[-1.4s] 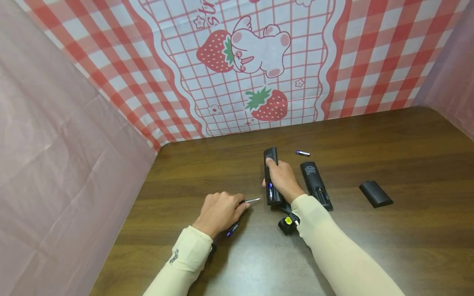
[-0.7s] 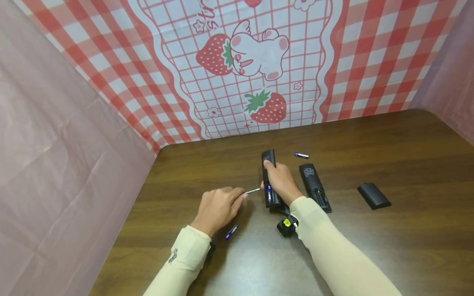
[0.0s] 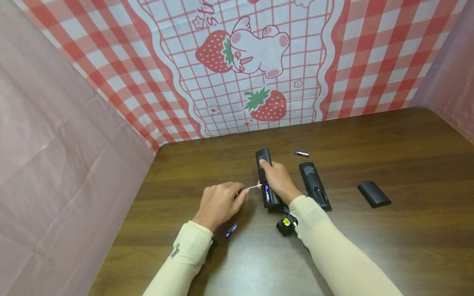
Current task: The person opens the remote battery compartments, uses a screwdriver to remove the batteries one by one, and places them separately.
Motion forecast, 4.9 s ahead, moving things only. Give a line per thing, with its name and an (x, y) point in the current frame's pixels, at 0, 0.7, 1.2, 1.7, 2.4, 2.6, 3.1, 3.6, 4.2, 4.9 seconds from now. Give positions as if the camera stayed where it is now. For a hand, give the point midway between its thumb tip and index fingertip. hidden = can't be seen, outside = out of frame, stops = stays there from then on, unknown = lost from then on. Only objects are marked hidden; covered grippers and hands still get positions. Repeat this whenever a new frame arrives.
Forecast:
left hand: (249, 190) (253, 188) (253, 189) (253, 192) (250, 197) (251, 198) (249, 197) (249, 195) (248, 194) (249, 200)

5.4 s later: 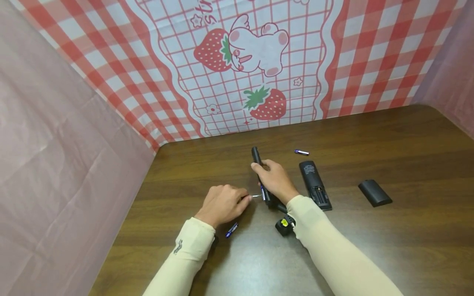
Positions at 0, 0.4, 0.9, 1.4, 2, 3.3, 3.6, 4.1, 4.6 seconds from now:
yellow-handled screwdriver: (241, 198) (243, 198) (242, 198) (231, 194) (224, 192) (230, 176) (230, 172) (226, 169) (218, 172)
blue and silver battery: (263, 192) (257, 217) (267, 232) (272, 238) stops
left hand: (251, 198) (251, 199) (250, 199) (238, 195) (232, 192) (240, 173) (239, 167) (235, 164) (228, 168)

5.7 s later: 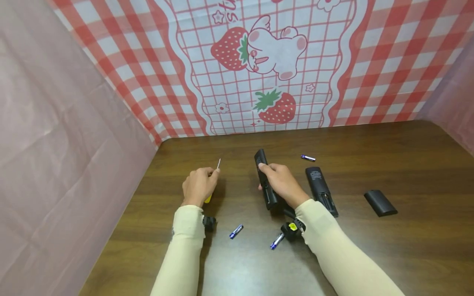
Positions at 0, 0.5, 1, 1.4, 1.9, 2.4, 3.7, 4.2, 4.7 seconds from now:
black remote control: (266, 180) (266, 180) (266, 180) (266, 180) (264, 181) (267, 179) (267, 172) (261, 171) (263, 172)
yellow-handled screwdriver: (214, 178) (214, 185) (212, 189) (213, 190) (214, 191) (219, 194) (234, 200) stops
left hand: (223, 170) (224, 177) (223, 181) (223, 182) (219, 171) (227, 178) (226, 172) stops

